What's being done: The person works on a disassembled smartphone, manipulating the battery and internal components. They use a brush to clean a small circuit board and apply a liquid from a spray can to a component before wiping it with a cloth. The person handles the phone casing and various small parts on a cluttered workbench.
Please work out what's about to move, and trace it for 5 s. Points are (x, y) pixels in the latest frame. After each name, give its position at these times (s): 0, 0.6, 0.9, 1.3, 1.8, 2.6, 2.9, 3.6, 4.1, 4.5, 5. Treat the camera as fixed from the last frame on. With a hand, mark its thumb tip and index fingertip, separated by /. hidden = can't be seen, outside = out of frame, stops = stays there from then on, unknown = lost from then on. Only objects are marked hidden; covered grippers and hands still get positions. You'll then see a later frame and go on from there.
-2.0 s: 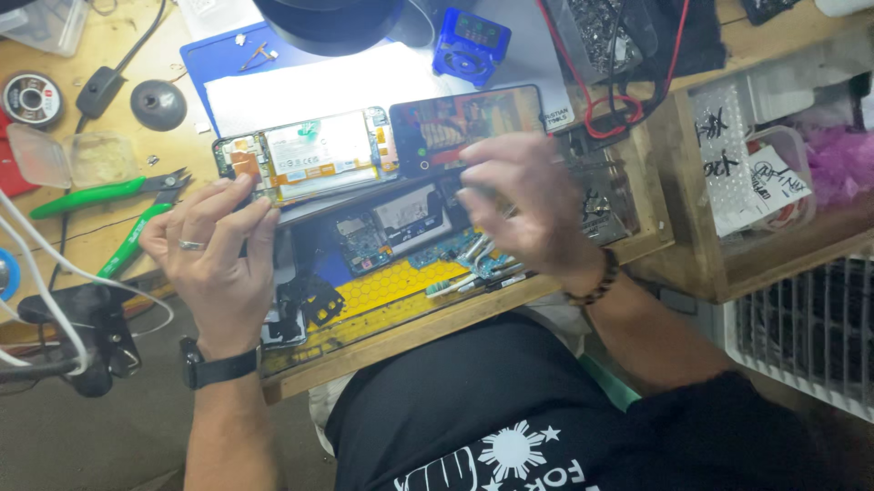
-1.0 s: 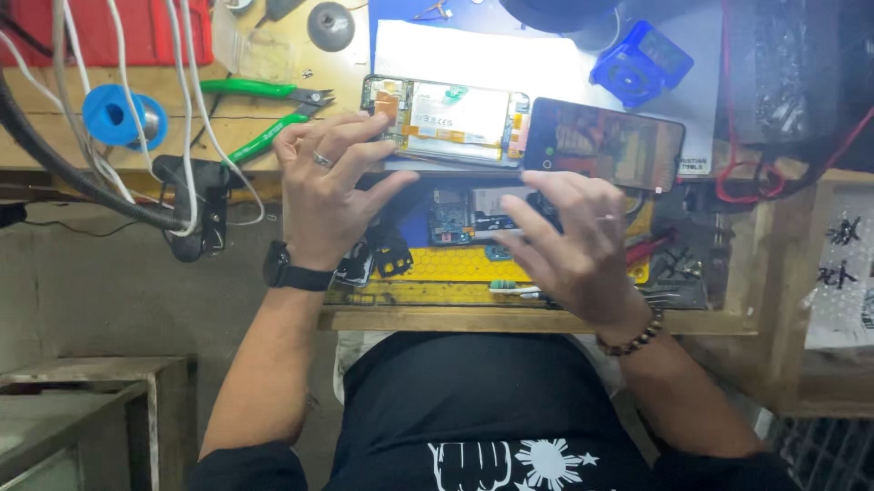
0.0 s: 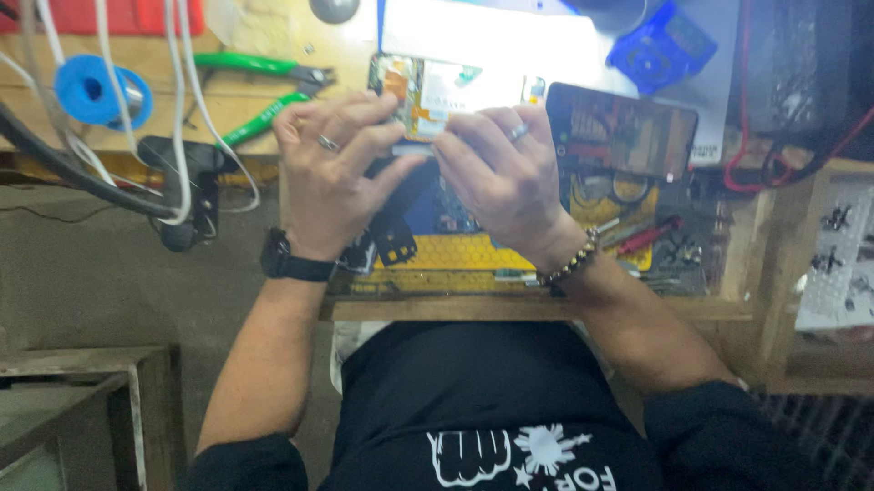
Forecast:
left hand: (419, 160)/(399, 134) (415, 158)/(394, 130) (404, 167)/(391, 122) (397, 177)/(394, 97) (404, 162)/(391, 95) (385, 155)/(385, 93) (391, 157)/(389, 107) (395, 157)/(395, 110) (393, 162)/(402, 116) (399, 157)/(402, 120) (397, 157)/(400, 112)
right hand: (428, 146)/(438, 142) (453, 212)/(459, 201) (496, 277)/(504, 268) (518, 288)/(527, 281) (521, 294)/(534, 281) (514, 290)/(521, 279) (515, 291)/(519, 279) (513, 289)/(516, 278) (515, 289)/(520, 279) (518, 289)/(524, 279) (500, 237)/(502, 228)

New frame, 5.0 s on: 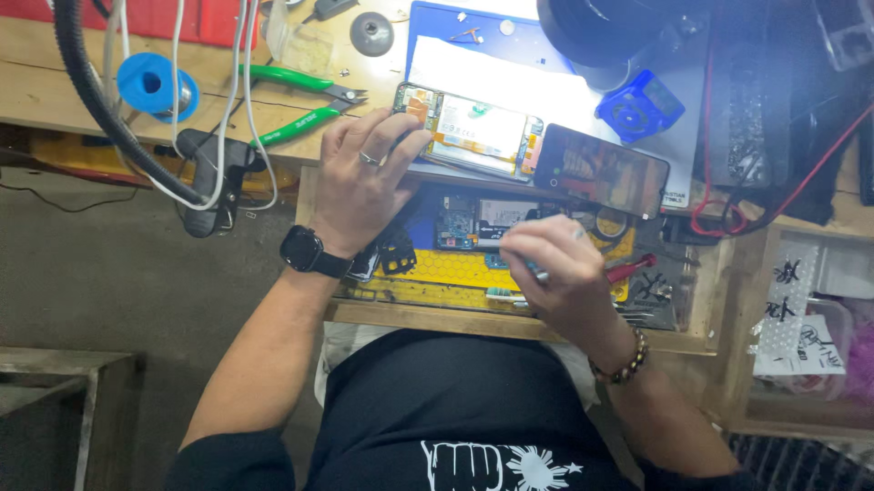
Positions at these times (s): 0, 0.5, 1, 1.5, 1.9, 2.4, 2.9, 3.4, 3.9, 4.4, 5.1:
right hand: (504, 253)/(507, 245) (458, 125)/(449, 112) (448, 115)/(442, 95) (443, 107)/(445, 104) (444, 112)/(442, 102) (440, 111)/(439, 101) (436, 120)/(444, 105) (437, 128)/(447, 125) (442, 117)/(444, 92) (436, 141)/(439, 135) (433, 139)/(439, 136)

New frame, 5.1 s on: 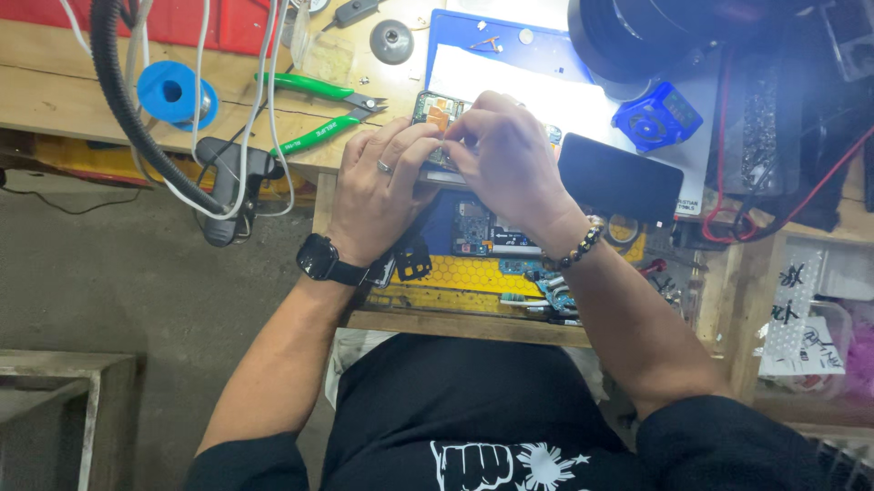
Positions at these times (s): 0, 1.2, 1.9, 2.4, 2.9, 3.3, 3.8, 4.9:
black phone display panel: (620, 180) (620, 180) (629, 183) (622, 186) (643, 203) (640, 251) (569, 266) (576, 260)
left hand: (435, 178)/(434, 139) (436, 175)/(433, 140) (428, 198)/(440, 137) (443, 210)/(439, 127) (464, 232)/(438, 134) (576, 327)/(555, 211) (536, 286)/(541, 264) (524, 296)/(526, 276)
right hand: (448, 148)/(454, 144) (443, 149)/(452, 151) (589, 229)/(635, 159) (606, 228)/(643, 171) (607, 241)/(666, 180) (600, 287)/(682, 228) (540, 301)/(612, 249) (588, 291)/(589, 264)

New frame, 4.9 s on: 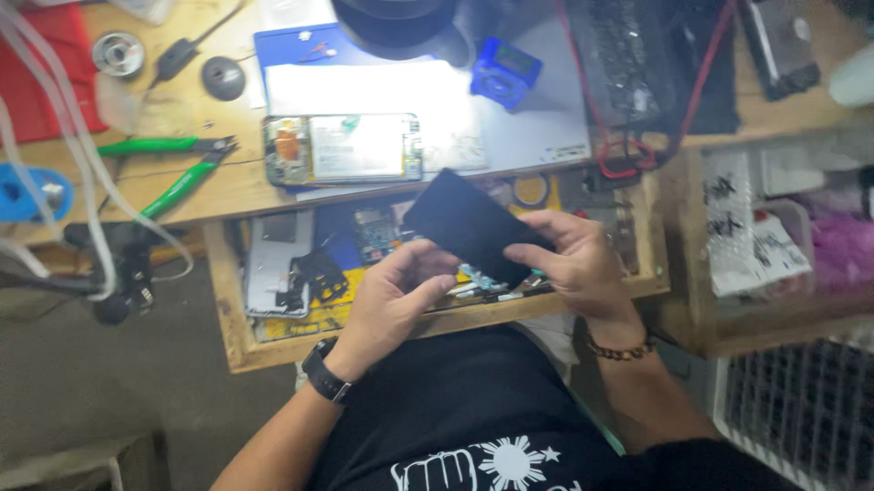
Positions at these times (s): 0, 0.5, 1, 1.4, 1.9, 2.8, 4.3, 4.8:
black phone display panel: (472, 229) (423, 191) (416, 178) (499, 196) (782, 224) (712, 197) hidden hidden
bubble wrap sleeve with black writing: (728, 218) (728, 218) (728, 218) (728, 218) (728, 218) (728, 218) (825, 162) hidden
left hand: (447, 277)/(448, 257) (346, 292)/(338, 273) (345, 301)/(338, 286) (350, 297)/(348, 281) (345, 288)/(344, 277) (340, 292)/(339, 279) (332, 296)/(329, 283) (343, 303)/(327, 316)
right hand: (513, 254)/(509, 227) (456, 216)/(451, 188) (448, 201)/(442, 178) (528, 225)/(525, 200) (803, 259)/(815, 235) (711, 229)/(754, 231) (788, 174)/(827, 173) (702, 223)/(704, 224)

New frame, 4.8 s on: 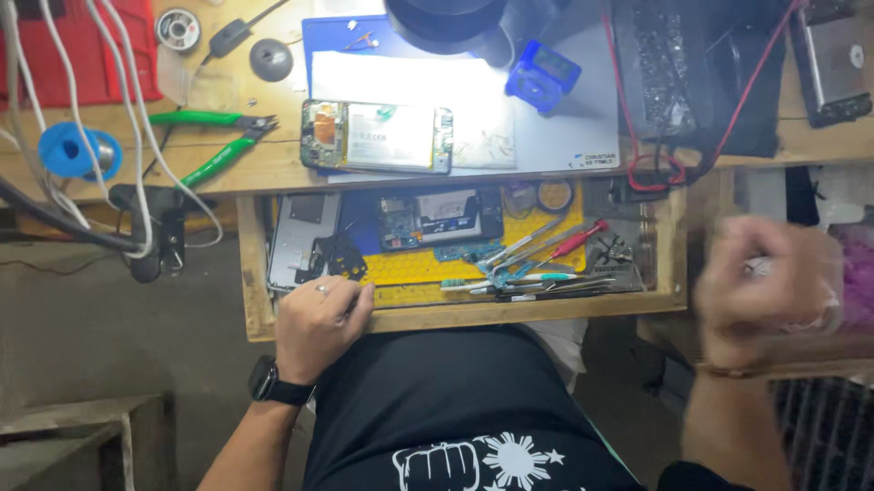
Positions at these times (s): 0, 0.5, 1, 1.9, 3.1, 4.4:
opened phone body with silver battery: (377, 136) (377, 136) (348, 120) (341, 119) (353, 122) (349, 122)
small green circuit board: (444, 138) (444, 138) (444, 138) hidden (432, 117) (426, 112)
left hand: (370, 287)/(355, 299) (336, 183)/(327, 159) (368, 176)/(345, 131) (300, 168)/(271, 138) (373, 159)/(357, 110) (373, 158)/(356, 116)
right hand: (740, 227)/(741, 228) (430, 139)/(431, 124) (423, 137)/(426, 126) (296, 95)/(292, 84) (418, 117)/(422, 99) (418, 119)/(421, 110)

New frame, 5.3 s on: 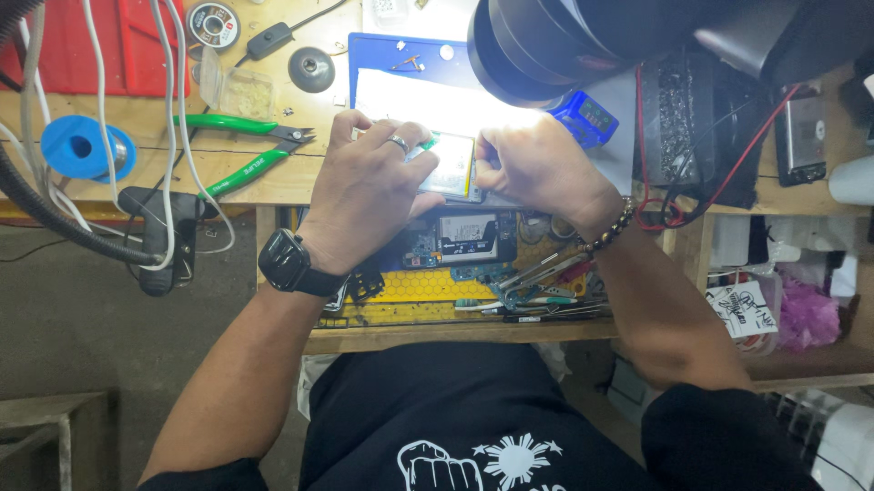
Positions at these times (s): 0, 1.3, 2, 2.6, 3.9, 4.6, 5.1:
opened phone body with silver battery: (421, 161) (412, 161) (415, 163) (418, 163) (395, 173) (335, 290) (339, 299)
small green circuit board: hidden (477, 161) (490, 155) (496, 150) (493, 130) (477, 137) (457, 136)
left hand: (439, 202)/(427, 168) (443, 216)/(449, 159) (455, 185)/(444, 165) (489, 159)/(478, 162) (400, 212)/(401, 135) (329, 323)/(351, 258) (327, 335)/(354, 263)
right hand: (475, 164)/(487, 159) (473, 177)/(485, 172) (495, 165)/(501, 155) (501, 163)/(508, 155) (501, 138)/(511, 131) (489, 151)/(490, 143) (476, 145)/(477, 139)

